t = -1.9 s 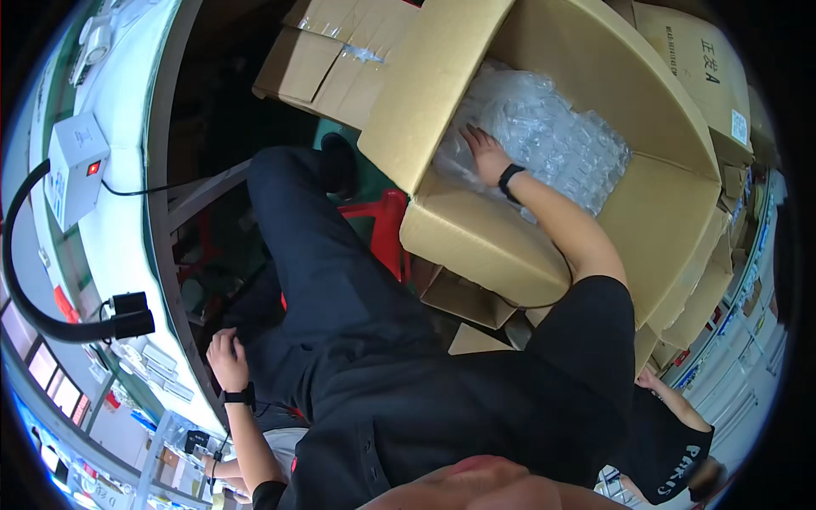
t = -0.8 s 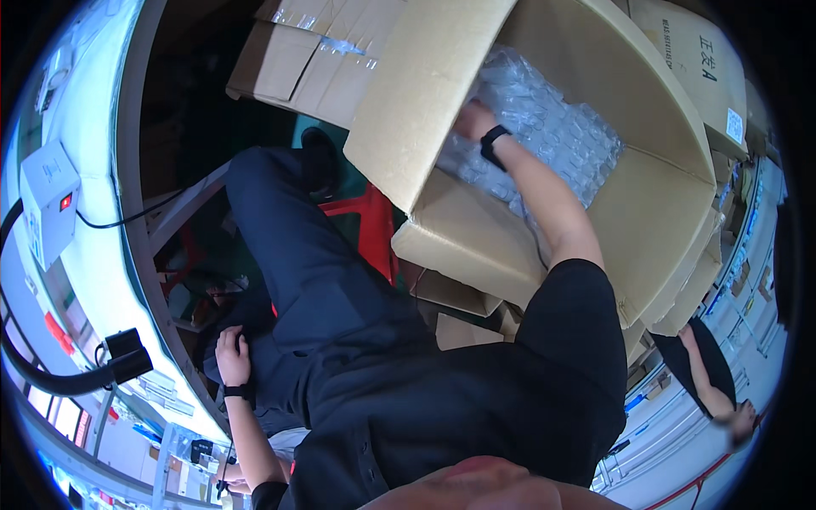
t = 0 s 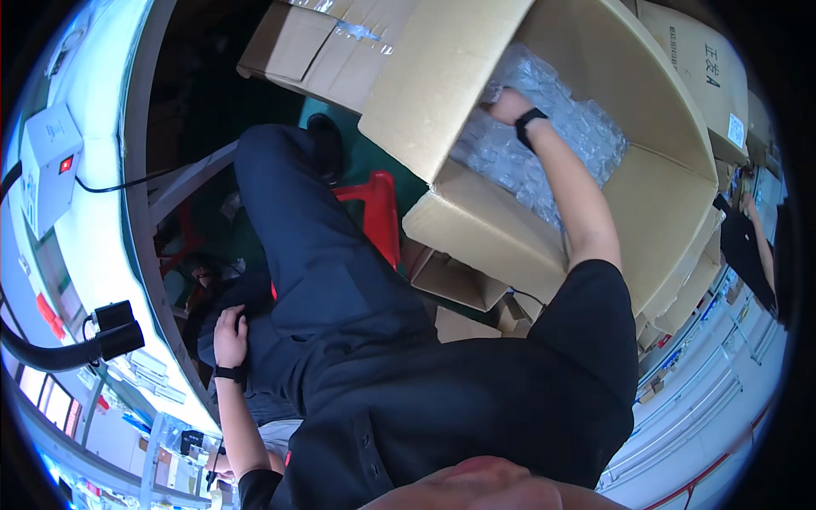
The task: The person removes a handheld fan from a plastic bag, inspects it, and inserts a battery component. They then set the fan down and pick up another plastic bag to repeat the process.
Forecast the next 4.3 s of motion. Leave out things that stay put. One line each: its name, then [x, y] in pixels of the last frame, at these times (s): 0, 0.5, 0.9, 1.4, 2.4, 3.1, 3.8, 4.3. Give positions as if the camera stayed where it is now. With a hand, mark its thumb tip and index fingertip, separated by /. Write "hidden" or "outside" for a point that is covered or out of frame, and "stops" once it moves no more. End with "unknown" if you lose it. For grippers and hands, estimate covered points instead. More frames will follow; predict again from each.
crumpled bunch of clear plastic bags: hidden hidden hidden [520, 71] [513, 182] [282, 268] [292, 213] [316, 211]
right hand: [482, 106]/[481, 93] [478, 149]/[491, 113] [509, 112]/[524, 89] [489, 99]/[507, 73] [523, 160]/[500, 135] [488, 50]/[497, 42] [501, 141]/[498, 122] [543, 97]/[540, 83]

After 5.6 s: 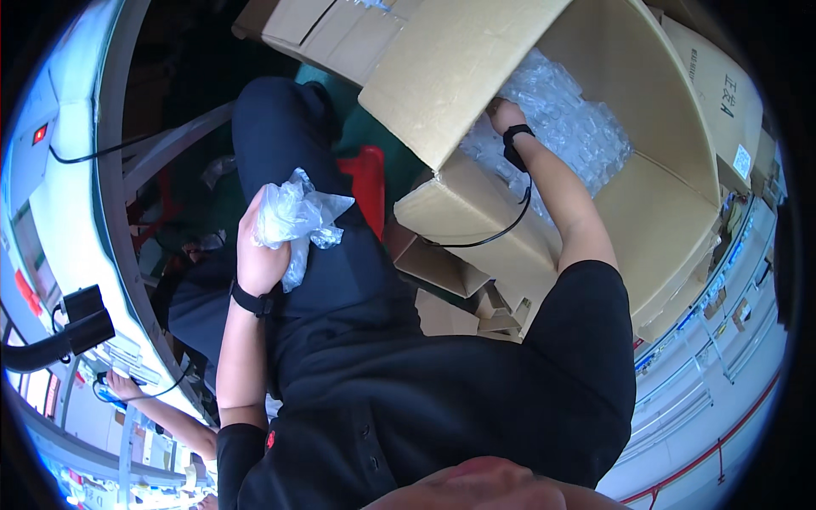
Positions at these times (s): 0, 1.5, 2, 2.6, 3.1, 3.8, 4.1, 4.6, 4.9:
crumpled bunch of clear plastic bags: [298, 219] [296, 233] [245, 236] [234, 278] [240, 293] [262, 337] [352, 302] [409, 312] [272, 305]
small crumpled plastic bag: hidden hidden hidden hidden hidden hidden [213, 218] [234, 177] hidden
left hand: [286, 218]/[293, 199] [326, 236]/[327, 204] [247, 238]/[259, 211] [219, 250]/[224, 227] [226, 270]/[231, 254] [245, 352]/[241, 322] [218, 225]/[208, 208] [217, 172]/[227, 167] [260, 324]/[264, 315]
right hand: [486, 111]/[493, 104] [328, 287]/[278, 268] [241, 235]/[237, 229] [247, 309]/[206, 276] [258, 323]/[220, 294] [272, 332]/[240, 321] [356, 311]/[345, 286] [410, 319]/[416, 291] [282, 311]/[255, 286]

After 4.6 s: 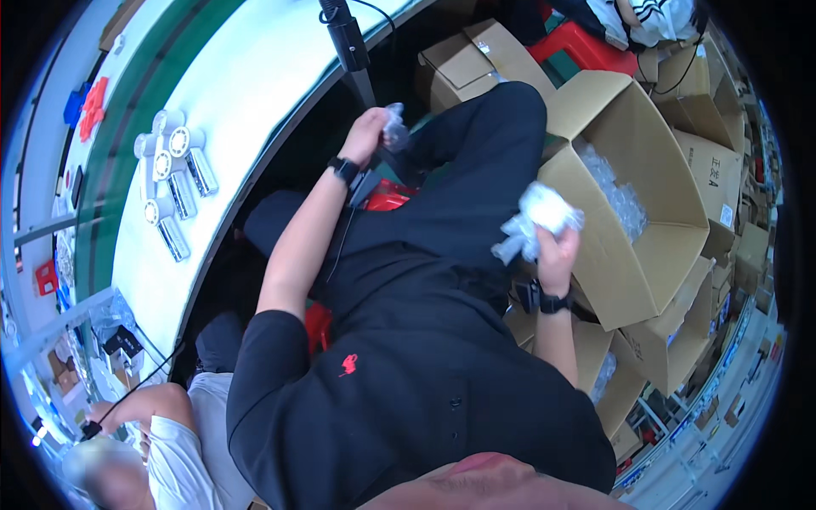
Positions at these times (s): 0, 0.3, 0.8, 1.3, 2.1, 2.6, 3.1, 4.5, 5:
crumpled bunch of clear plastic bags: [538, 219] [438, 182] [475, 104] [483, 87] [492, 83] [482, 89] hidden hidden hidden
clear plastic bag: hidden hidden hidden hidden hidden hidden hidden [556, 178] [597, 155]
left hand: [388, 115]/[394, 118] [426, 186]/[431, 183] [271, 157]/[267, 130] [269, 177]/[238, 125] [274, 171]/[247, 120] [277, 171]/[246, 121] [265, 175]/[250, 133] [258, 150]/[245, 104] [260, 148]/[243, 115]
right hand: [538, 225]/[548, 198] [430, 204]/[421, 170] [478, 91]/[473, 86] [492, 89]/[492, 91] [490, 88]/[497, 96] [472, 90]/[484, 99] [449, 51]/[449, 53] [553, 185]/[552, 181] [605, 148]/[600, 153]

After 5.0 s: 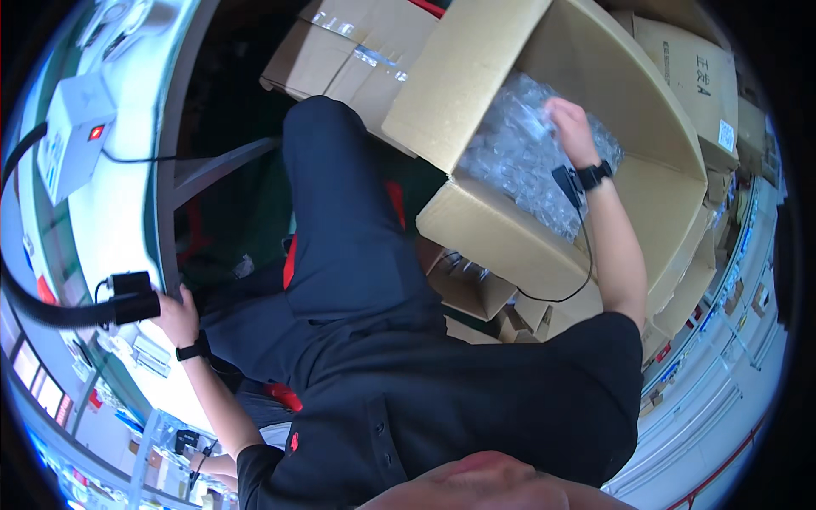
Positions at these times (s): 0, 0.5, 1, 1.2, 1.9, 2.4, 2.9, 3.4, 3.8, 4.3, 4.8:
clear plastic bag: [541, 120] [304, 304] [122, 287] [134, 246] [121, 257] stops
left hand: [177, 287]/[147, 277] [270, 341]/[255, 276] [122, 291]/[97, 301] [135, 263]/[113, 253] [180, 275]/[149, 258] [166, 275]/[133, 253] [166, 271]/[133, 252] [163, 276]/[131, 256] [168, 268]/[138, 248] [171, 257]/[137, 250] [176, 261]/[153, 245]
right hand: [550, 109]/[543, 118] [320, 280]/[325, 298] [288, 320]/[268, 312] [358, 281]/[336, 271] [511, 124]/[516, 97] [483, 129]/[477, 111] [490, 136]/[481, 116] [441, 131]/[440, 127] [446, 136]/[445, 140] [469, 161]/[477, 156] [482, 168]/[477, 154]

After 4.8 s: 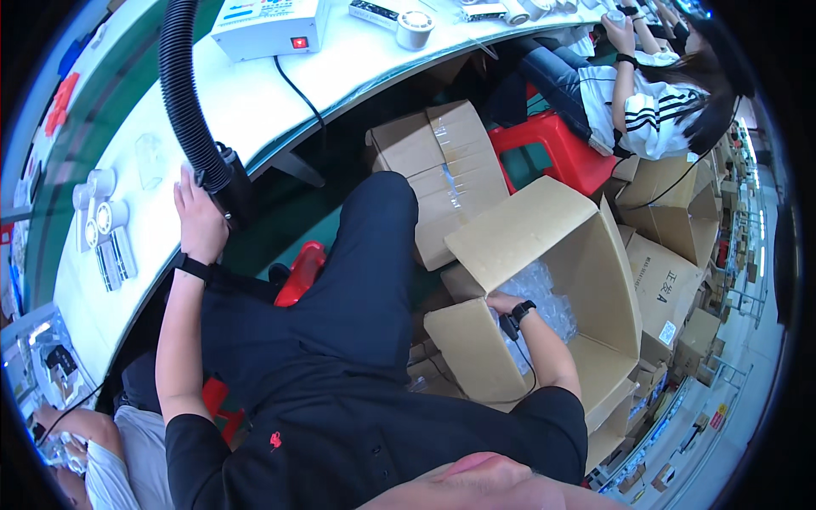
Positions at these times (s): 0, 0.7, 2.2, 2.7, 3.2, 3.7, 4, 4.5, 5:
clear plastic bag: hidden [571, 313] [170, 159] [159, 145] [178, 124] stops
clear plastic bag: hidden hidden hidden hidden hidden hidden [477, 282] [493, 287] [525, 276]
left hand: [218, 203]/[215, 170] [219, 199]/[221, 156] [209, 183]/[176, 144] [176, 153]/[159, 117] [212, 209]/[205, 165] [200, 203]/[207, 163] [199, 204]/[206, 163] [202, 204]/[207, 163] [210, 202]/[214, 161]
right hand: [476, 302]/[473, 291] [594, 326]/[581, 286] [176, 213]/[170, 182] [599, 316]/[595, 302] [479, 313]/[492, 280] [470, 305]/[488, 279] [475, 292]/[487, 273] [491, 296]/[500, 280] [517, 282]/[528, 270]

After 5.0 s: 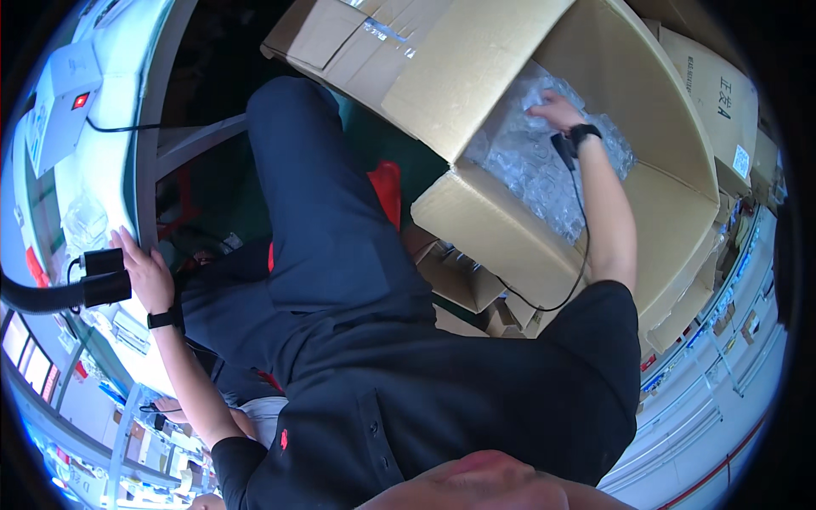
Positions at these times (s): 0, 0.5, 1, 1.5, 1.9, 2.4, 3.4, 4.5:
clear plastic bag: [538, 99] [505, 233] [163, 336] [95, 295] hidden hidden hidden hidden
left hand: [150, 246]/[121, 227] [189, 247]/[154, 237] [168, 336]/[134, 308] [97, 273]/[80, 288] [115, 265]/[93, 267] [123, 270]/[105, 259] [126, 262]/[107, 250] [124, 263]/[105, 246]
right hand: [530, 110]/[540, 90] [570, 321]/[511, 147] [205, 349]/[156, 330] [648, 103]/[630, 67] [505, 91]/[515, 81] [495, 90]/[494, 81] [497, 146]/[480, 139] [512, 120]/[515, 94]

